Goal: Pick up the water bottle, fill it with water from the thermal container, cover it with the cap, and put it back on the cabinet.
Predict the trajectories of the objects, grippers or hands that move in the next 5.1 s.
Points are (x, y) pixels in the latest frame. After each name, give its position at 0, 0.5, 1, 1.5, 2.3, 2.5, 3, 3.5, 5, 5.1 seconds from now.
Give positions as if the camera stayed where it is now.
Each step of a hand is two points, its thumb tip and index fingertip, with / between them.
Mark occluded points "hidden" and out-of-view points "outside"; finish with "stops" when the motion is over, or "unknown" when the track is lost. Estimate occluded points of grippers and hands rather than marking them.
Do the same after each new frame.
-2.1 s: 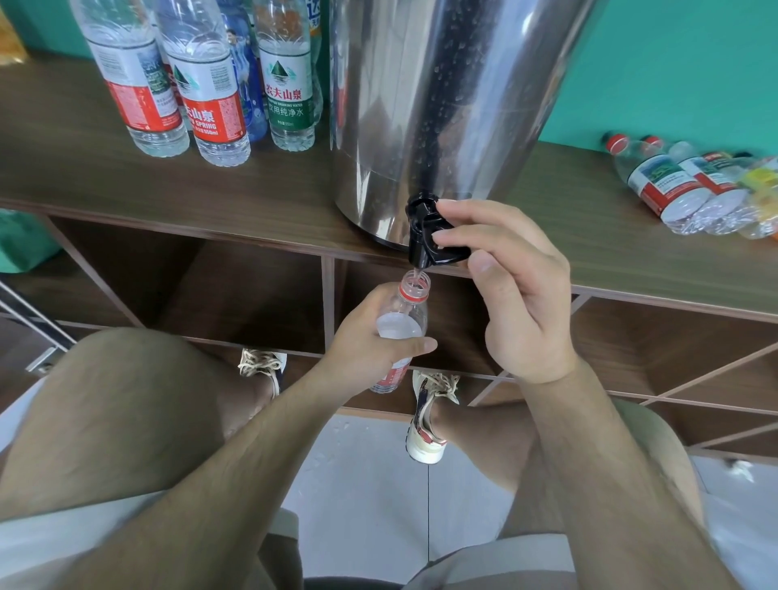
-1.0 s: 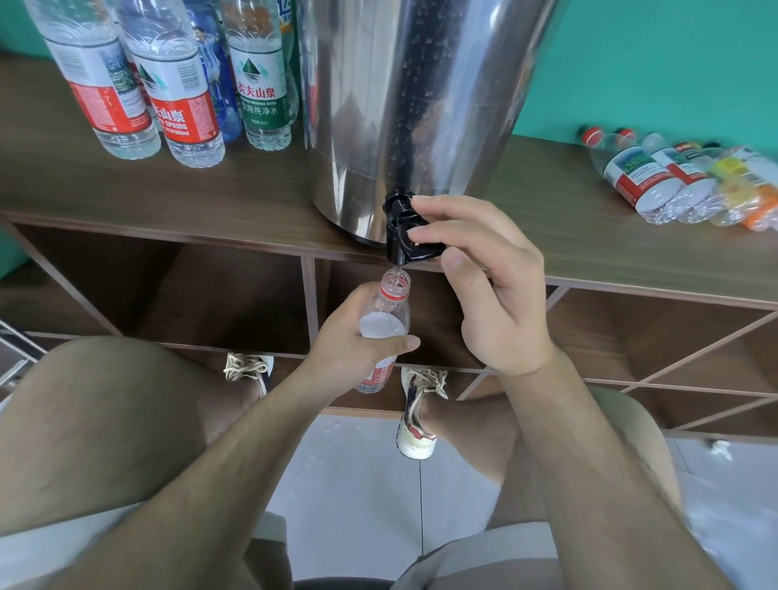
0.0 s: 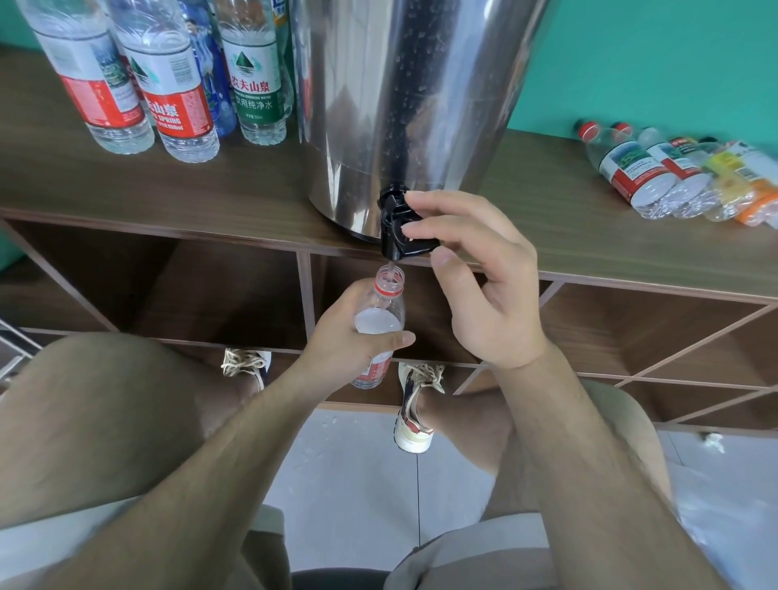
right hand: (445, 247)/(413, 230) (443, 248)/(414, 231) (449, 261)/(413, 231) (448, 261)/(411, 231) (452, 260)/(416, 229) (451, 260)/(415, 229) (450, 262)/(415, 230) (446, 258)/(415, 231) (431, 250)/(412, 230) (430, 249)/(412, 229)

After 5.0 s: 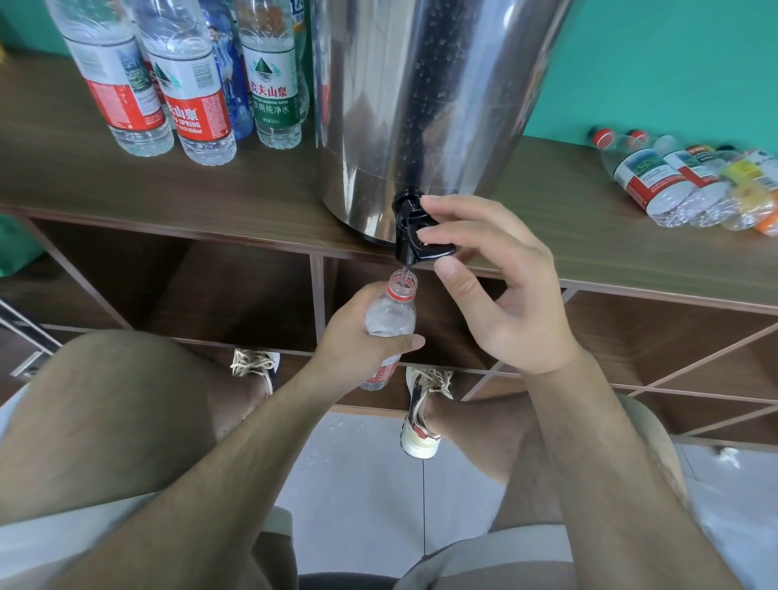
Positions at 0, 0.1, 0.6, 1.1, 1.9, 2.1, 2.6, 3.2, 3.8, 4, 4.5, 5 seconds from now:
clear water bottle with red and white label: (389, 330) (389, 330) (389, 330) (388, 328) (388, 328) (388, 326) (388, 323) (388, 325) (402, 372) (413, 407) (420, 426) (400, 417)
red bottle cap: hidden hidden hidden hidden hidden (488, 243) (488, 243) (492, 242) (444, 317) (459, 345) (475, 356) (462, 323)
black dispenser tap lever: (430, 242) (431, 241) (431, 241) (430, 239) (431, 233) (432, 209) (417, 187) stops
left hand: (420, 335)/(397, 288) (421, 335)/(398, 289) (418, 334)/(398, 289) (418, 334)/(398, 289) (420, 332)/(398, 288) (419, 330)/(397, 288) (420, 327)/(397, 284) (421, 329)/(398, 287) (442, 376)/(432, 331) (452, 410)/(448, 368) (467, 429)/(466, 377) (460, 414)/(456, 344)
right hand: (445, 255)/(427, 234) (445, 254)/(427, 234) (444, 255)/(425, 238) (444, 251)/(424, 238) (448, 241)/(428, 229) (449, 207)/(429, 197) (448, 229)/(452, 202) (476, 244)/(497, 225) (439, 336)/(435, 301) (464, 364)/(437, 329) (425, 354)/(489, 355) (404, 304)/(475, 318)

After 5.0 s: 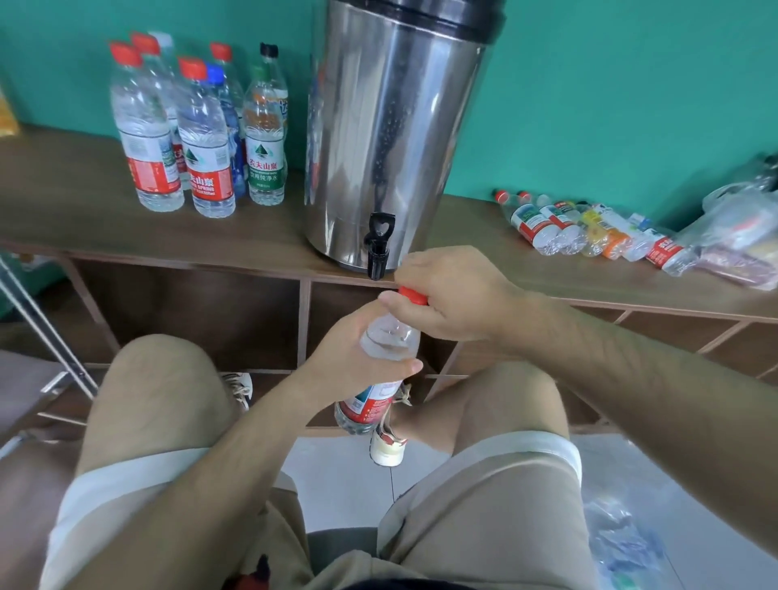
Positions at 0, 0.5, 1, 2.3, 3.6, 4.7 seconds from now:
clear water bottle with red and white label: (381, 364) (298, 263) (245, 194) (254, 159) hidden (256, 154)
red bottle cap: (413, 296) (307, 149) (229, 100) (249, 76) hidden (250, 78)
clear water bottle with red and white label: (531, 224) (531, 224) (531, 224) (531, 224) (531, 224) (511, 265)
left hand: (417, 358)/(411, 314) (334, 242)/(314, 184) (275, 161)/(232, 117) (266, 226)/(251, 191) (522, 263)/(523, 230) (563, 257)/(516, 254)
right hand: (381, 286)/(420, 297) (263, 132)/(335, 171) (214, 156)/(221, 105) (247, 139)/(239, 79) (532, 258)/(570, 236) (545, 311)/(564, 292)

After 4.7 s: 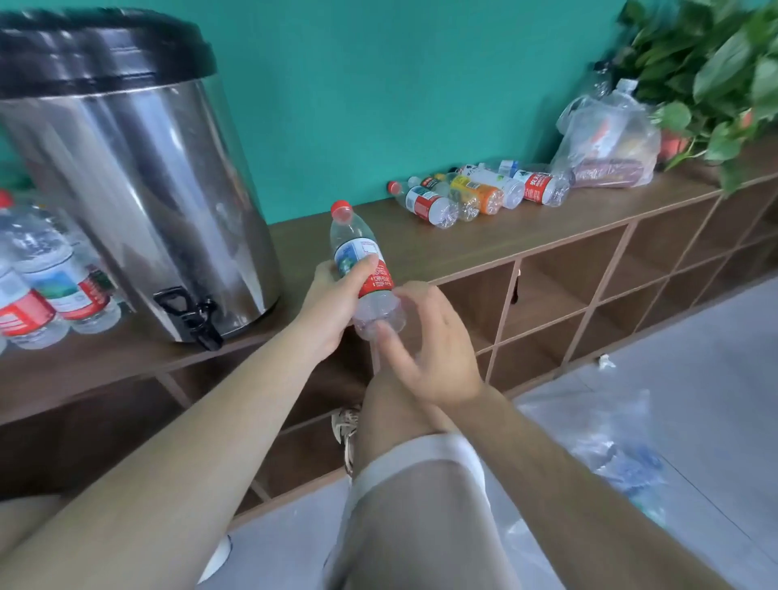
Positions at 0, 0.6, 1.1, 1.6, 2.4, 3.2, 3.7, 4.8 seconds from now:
clear water bottle with red and white label: (363, 274) (245, 402) (208, 488) (206, 456) (250, 414) (248, 408) stops
red bottle cap: (342, 209) hidden hidden (228, 281) (319, 302) hidden hidden hidden
black dispenser tap lever: (176, 303) (176, 303) (176, 303) (176, 303) (176, 303) (180, 302) (187, 329) (209, 329)
left hand: (382, 255)/(360, 263) (261, 435)/(228, 378) (229, 486)/(212, 440) (219, 449)/(204, 412) (271, 406)/(240, 381) (267, 404)/(237, 376) stops
right hand: (383, 319)/(397, 291) (214, 256)/(275, 251) (112, 364)/(185, 394) (168, 326)/(171, 314) (297, 309)/(304, 294) (177, 313)/(162, 302) (205, 324)/(183, 328) (245, 344)/(206, 325)

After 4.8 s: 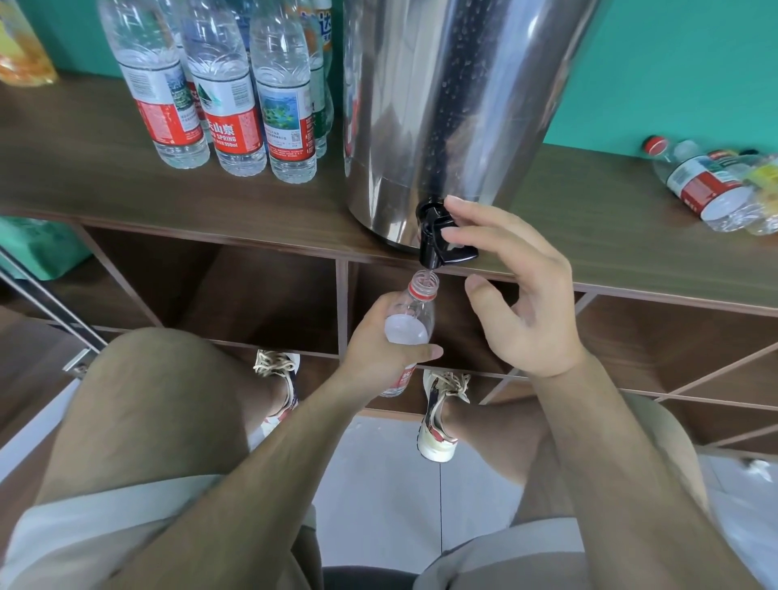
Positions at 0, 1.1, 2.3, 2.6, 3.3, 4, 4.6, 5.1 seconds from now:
right hand: (482, 281)/(454, 236) (478, 273)/(453, 237) (477, 271)/(451, 236) (463, 265)/(451, 237) (489, 279)/(447, 237) stops

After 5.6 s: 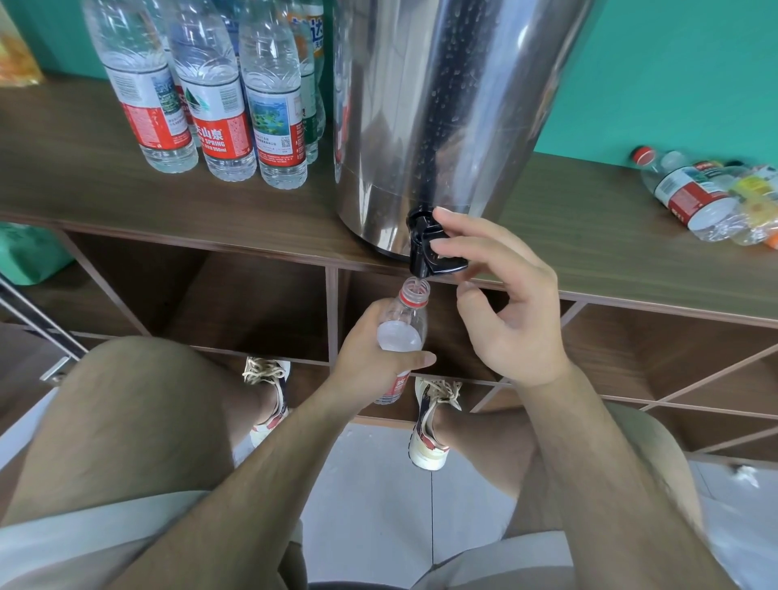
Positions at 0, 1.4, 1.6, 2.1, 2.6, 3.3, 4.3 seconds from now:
right hand: (476, 286)/(441, 247) (463, 279)/(438, 247) (455, 276)/(439, 248) (482, 256)/(442, 244) (475, 258)/(439, 248) (471, 257)/(439, 246) (464, 271)/(441, 247)

